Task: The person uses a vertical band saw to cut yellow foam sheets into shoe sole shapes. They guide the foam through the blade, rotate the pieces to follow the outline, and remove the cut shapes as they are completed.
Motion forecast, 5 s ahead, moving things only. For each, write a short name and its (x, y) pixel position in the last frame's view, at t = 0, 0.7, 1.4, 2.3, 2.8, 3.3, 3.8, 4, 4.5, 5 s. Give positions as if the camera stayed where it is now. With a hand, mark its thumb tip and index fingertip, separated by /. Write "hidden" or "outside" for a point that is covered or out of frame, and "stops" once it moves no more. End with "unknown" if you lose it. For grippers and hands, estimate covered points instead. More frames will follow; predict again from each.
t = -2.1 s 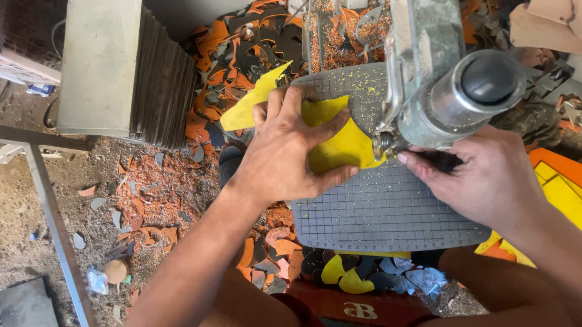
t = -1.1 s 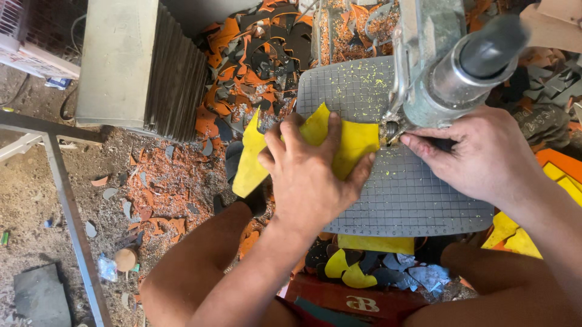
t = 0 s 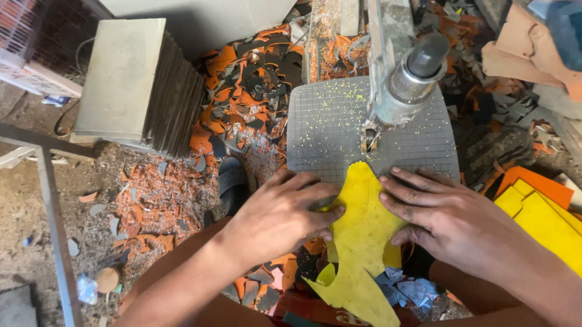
irregular yellow foam sheet: (357, 243) (358, 219) (362, 217) (369, 208) (373, 200) (375, 191) (381, 178) (384, 174) (392, 167) (382, 157)
left hand: (324, 236)/(339, 212) (321, 215)/(337, 190) (331, 208)/(335, 190) (338, 197)/(336, 175) (341, 192)/(335, 169) (345, 184)/(337, 162) (350, 179)/(343, 149) (353, 177)/(344, 148) (362, 173)/(346, 149) (325, 168)/(331, 154)
right hand: (398, 241)/(383, 199) (400, 230)/(386, 186) (407, 223)/(389, 184) (420, 201)/(396, 168) (416, 185)/(395, 159) (415, 170)/(404, 156) (412, 140)/(408, 138) (410, 133)/(413, 122) (432, 111)/(443, 108) (386, 198)/(399, 174)

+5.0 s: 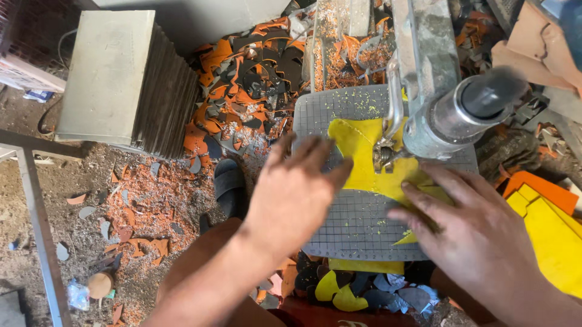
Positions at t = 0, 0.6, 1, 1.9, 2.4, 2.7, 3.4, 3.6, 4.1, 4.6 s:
irregular yellow foam sheet: (393, 177) (374, 151) (369, 147) (363, 150) (362, 139) (363, 131) (371, 97) (367, 93) (443, 147) (424, 219)
small yellow foam sole cutout: hidden hidden hidden hidden hidden hidden (353, 133) (326, 157) (361, 268) (356, 301)
left hand: (331, 188)/(338, 173) (339, 167)/(347, 148) (341, 173)/(342, 148) (358, 200)/(340, 186) (355, 186)/(341, 173) (356, 179)/(341, 169) (344, 148)/(336, 135) (314, 175)/(313, 167) (365, 292)/(351, 276) (376, 238)/(376, 207)
right hand: (397, 221)/(410, 195) (411, 196)/(410, 174) (419, 180)/(412, 169) (417, 137)/(418, 115) (418, 122)/(426, 97) (411, 114)/(417, 86) (415, 103)/(410, 96) (435, 132)/(428, 110) (452, 181)/(467, 157) (469, 217)/(451, 186)

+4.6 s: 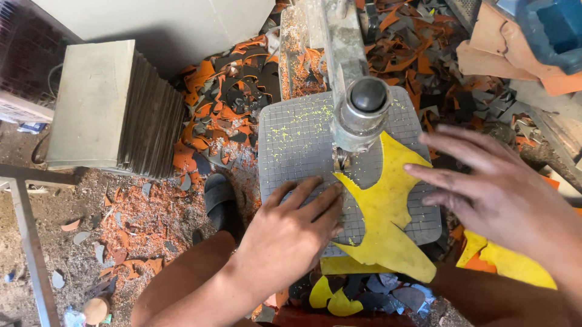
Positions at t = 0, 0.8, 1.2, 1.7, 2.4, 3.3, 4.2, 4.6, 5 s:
irregular yellow foam sheet: (384, 211) (376, 199) (378, 196) (372, 193) (367, 189) (344, 189) (346, 182) (345, 178) (341, 173)
left hand: (337, 232)/(335, 203) (365, 248)/(352, 220) (368, 239)/(356, 217) (360, 238)/(351, 213) (338, 227)/(337, 202) (300, 194)/(309, 169) (316, 196)/(306, 185) (305, 183)/(308, 173) (310, 177)/(308, 169)
right hand: (430, 206)/(409, 178) (400, 205)/(387, 178) (404, 188)/(398, 186) (404, 189)/(395, 181) (390, 198)/(407, 185) (365, 207)/(394, 167) (363, 244)/(385, 189) (399, 237)/(372, 216) (407, 228)/(380, 207)

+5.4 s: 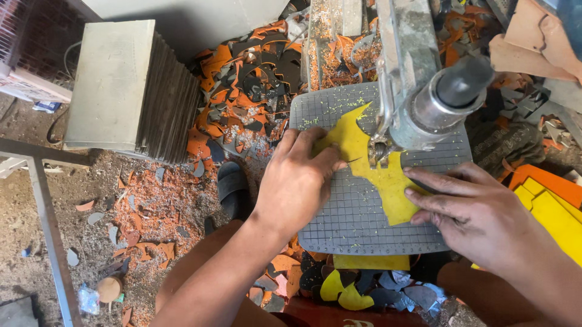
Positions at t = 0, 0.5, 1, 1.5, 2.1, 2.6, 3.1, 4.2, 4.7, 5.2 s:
irregular yellow foam sheet: (364, 156) (361, 148) (361, 132) (367, 118) (375, 109) (390, 116) (397, 144) (401, 167) (408, 163) (417, 158)
left hand: (336, 168)/(335, 159) (338, 160)/(337, 151) (338, 143)/(342, 135) (351, 122)/(346, 110) (364, 103)/(349, 86) (379, 92)/(356, 72) (346, 130)/(346, 115) (361, 201)/(353, 184) (396, 220)/(376, 214) (375, 213)/(372, 207)
right hand: (433, 217)/(408, 195) (431, 210)/(408, 188) (426, 205)/(406, 185) (417, 195)/(403, 183) (396, 184)/(400, 166) (391, 181)/(393, 159) (431, 176)/(414, 166) (407, 176)/(404, 150) (403, 184)/(405, 156) (394, 186)/(413, 156)

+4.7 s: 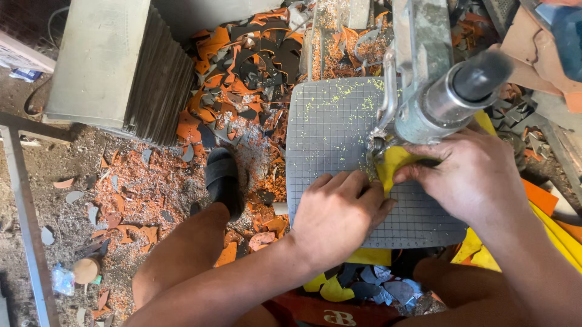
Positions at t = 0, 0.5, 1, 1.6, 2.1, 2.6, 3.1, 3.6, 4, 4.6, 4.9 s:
irregular yellow foam sheet: (405, 156) (414, 152) (420, 164) (415, 160) (420, 157) (422, 157) (452, 135) (452, 135) (486, 111) (557, 29) outside
curved yellow foam sole cutout: hidden hidden hidden hidden hidden hidden (498, 169) (358, 287) stops
left hand: (390, 210)/(371, 203) (371, 202)/(367, 196) (348, 191)/(359, 181) (346, 178)/(354, 170) (344, 167)/(353, 157) (352, 129)/(348, 121) (346, 120)/(340, 119) (349, 120)/(344, 117) (353, 121)/(348, 113) (352, 117)/(357, 107) (350, 118)/(353, 109)
right hand: (399, 176)/(403, 148) (390, 178)/(411, 149) (401, 183)/(409, 161) (398, 171)/(411, 148) (395, 161)/(406, 141) (421, 129)/(423, 115) (530, 148)/(518, 140) (486, 143)/(499, 133) (514, 124)/(516, 92) (574, 52)/outside outside

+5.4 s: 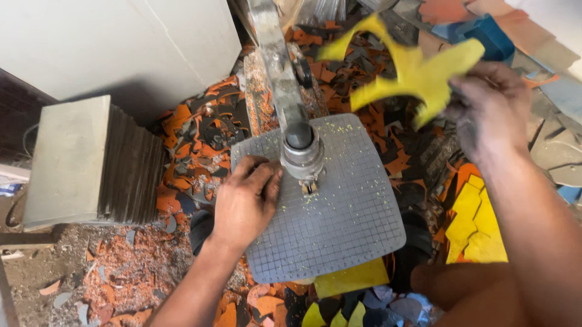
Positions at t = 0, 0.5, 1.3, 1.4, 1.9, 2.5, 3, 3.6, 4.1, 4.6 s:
irregular yellow foam sheet: (416, 73) (377, 82) (305, 98) (305, 98) hidden hidden hidden hidden hidden hidden
large yellow foam sheet: (486, 234) (468, 255) (440, 287) (410, 270) (303, 275) (265, 246) (253, 220) (248, 203) (248, 205) (250, 216)
left hand: (277, 174)/(277, 168) (282, 183)/(283, 168) (283, 211)/(275, 187) outside/(296, 266) outside/(282, 311) (210, 320)/(238, 275) (181, 249)/(226, 227) (190, 220)/(223, 202) (195, 232)/(222, 214) (193, 246)/(221, 223)
right hand: (451, 83)/(450, 67) (409, 210)/(416, 205) (454, 260)/(445, 237) (449, 232)/(440, 216) (342, 258)/(343, 213) (335, 247)/(328, 227) (318, 230)/(318, 218) (315, 222)/(316, 210) stops

